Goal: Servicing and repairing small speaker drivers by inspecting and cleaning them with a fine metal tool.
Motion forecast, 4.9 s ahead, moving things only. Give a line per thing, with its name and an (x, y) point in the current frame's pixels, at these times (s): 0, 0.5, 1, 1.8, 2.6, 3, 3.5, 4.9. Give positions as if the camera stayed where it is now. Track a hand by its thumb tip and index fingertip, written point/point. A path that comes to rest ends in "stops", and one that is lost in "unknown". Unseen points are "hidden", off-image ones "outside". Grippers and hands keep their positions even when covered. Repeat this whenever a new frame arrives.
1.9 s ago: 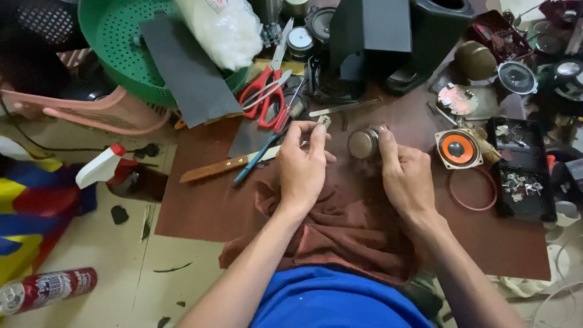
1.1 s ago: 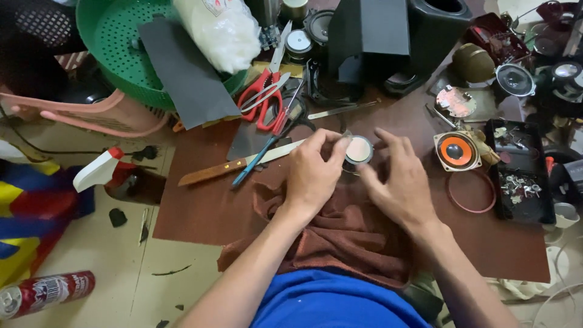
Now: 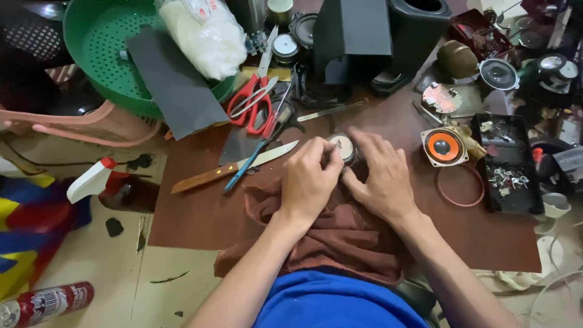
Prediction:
small flat metal blade: (337, 145) (328, 146) (320, 145) (323, 148) (328, 150) (326, 149) (323, 147) (327, 144)
left hand: (336, 149)/(332, 153) (329, 152)/(327, 155) (320, 153)/(318, 156) (322, 155)/(321, 159) (326, 156)/(325, 160) (325, 154)/(323, 158) stops
right hand: (346, 173)/(349, 130) (331, 168)/(343, 135) (326, 169)/(346, 144) (329, 168)/(348, 134) (329, 166)/(346, 137) (329, 166)/(347, 137) (329, 166)/(346, 138) (333, 163)/(347, 137)

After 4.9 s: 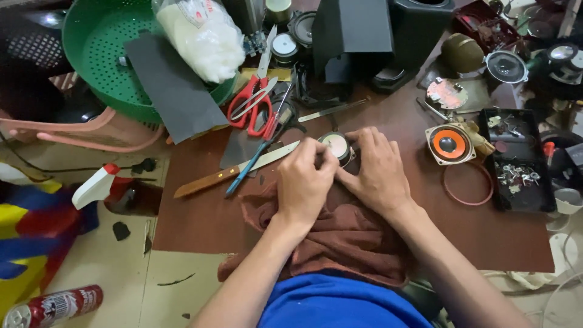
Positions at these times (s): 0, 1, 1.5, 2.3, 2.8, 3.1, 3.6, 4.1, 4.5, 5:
right hand: (335, 164)/(349, 137) (335, 170)/(349, 135) (332, 167)/(349, 137) (339, 165)/(337, 123) (339, 167)/(345, 132) (340, 166)/(345, 133) (339, 167)/(345, 133) (340, 167)/(345, 133) (336, 166)/(343, 130) (332, 164)/(347, 136)

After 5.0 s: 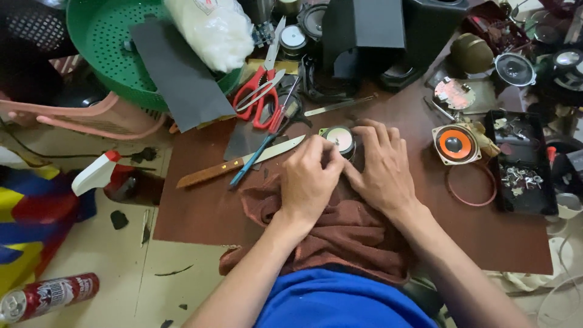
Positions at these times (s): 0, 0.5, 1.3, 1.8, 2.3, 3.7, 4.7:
small speaker driver with orange cone: (339, 142) (339, 142) (377, 134) (360, 138) stops
small flat metal blade: (335, 143) (335, 142) (319, 126) (335, 139) (333, 136) stops
left hand: (335, 149)/(332, 152) (334, 149)/(332, 152) (319, 133)/(316, 136) (336, 140)/(334, 143) (333, 140)/(330, 142) (333, 142)/(330, 147) (331, 138)/(329, 141)
right hand: (339, 161)/(355, 132) (336, 161)/(356, 134) (365, 151)/(390, 121) (350, 153)/(370, 128) (344, 157)/(365, 129) (343, 150)/(369, 129) (347, 152)/(369, 123)

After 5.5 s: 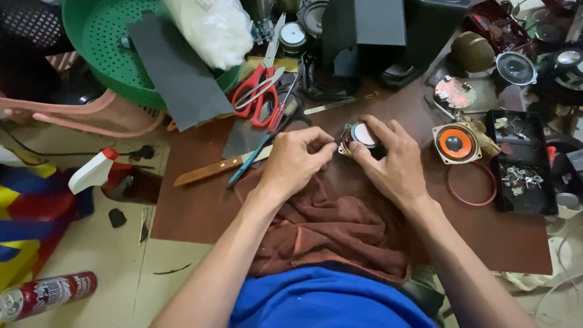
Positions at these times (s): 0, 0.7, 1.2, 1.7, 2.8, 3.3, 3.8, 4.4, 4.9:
small speaker driver with orange cone: (360, 139) (359, 139) (349, 145) (356, 142) (353, 139) (352, 140) (353, 143) (358, 146) (371, 129)
small flat metal blade: (336, 144) (335, 144) (327, 126) (328, 133) (331, 125) (330, 133) (329, 133) (335, 132) (332, 128)
left hand: (333, 148)/(335, 148) (333, 147)/(334, 148) (323, 135)/(326, 133) (326, 136)/(326, 137) (327, 131)/(330, 128) (329, 136)/(329, 137) (330, 136)/(326, 134) (334, 135)/(331, 135) (327, 131)/(326, 129)
right hand: (350, 144)/(360, 116) (351, 146)/(361, 116) (350, 162)/(341, 123) (356, 158)/(354, 119) (347, 155)/(354, 114) (349, 155)/(349, 117) (354, 155)/(349, 119) (360, 157)/(346, 123) (366, 140)/(377, 105)

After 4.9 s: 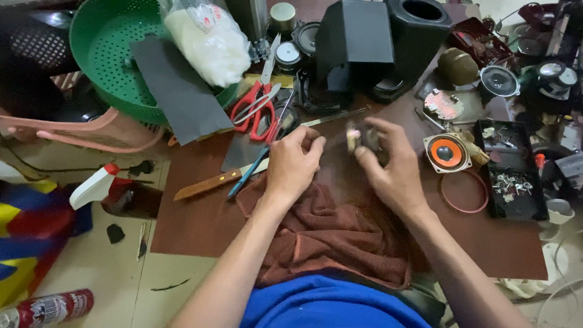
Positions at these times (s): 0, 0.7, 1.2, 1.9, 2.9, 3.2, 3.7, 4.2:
small speaker driver with orange cone: (363, 139) (394, 135) (375, 139) (355, 149) (345, 151) (346, 149) stops
left hand: (321, 143)/(321, 141) (321, 140)/(321, 140) (321, 142)/(321, 142) (320, 139)/(321, 139) (323, 145)/(323, 146) (322, 145)/(321, 148) (324, 142)/(322, 146) (323, 150)/(320, 153)
right hand: (359, 151)/(368, 117) (414, 119)/(386, 141) (398, 113)/(376, 144) (367, 129)/(362, 147) (333, 167)/(353, 140) stops

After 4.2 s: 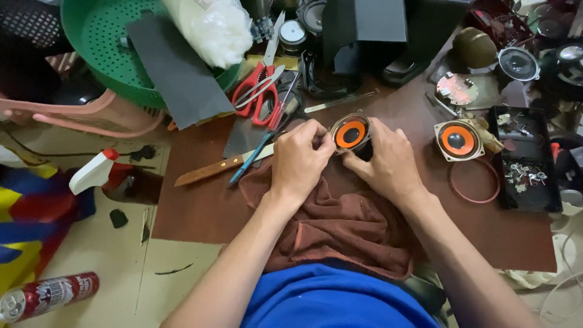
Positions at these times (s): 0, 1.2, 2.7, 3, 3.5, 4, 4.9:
small speaker driver with orange cone: (351, 134) (350, 136) (356, 130) (360, 119) (360, 116) stops
small flat metal blade: (329, 133) (331, 128) (341, 124) (340, 120) (335, 113) stops
left hand: (329, 138)/(326, 141) (330, 131)/(328, 135) (340, 126)/(338, 125) (338, 123)/(335, 123) stops
right hand: (341, 154)/(356, 128) (342, 154)/(356, 130) (353, 149)/(360, 118) (364, 134)/(370, 102) (349, 138)/(366, 100) stops

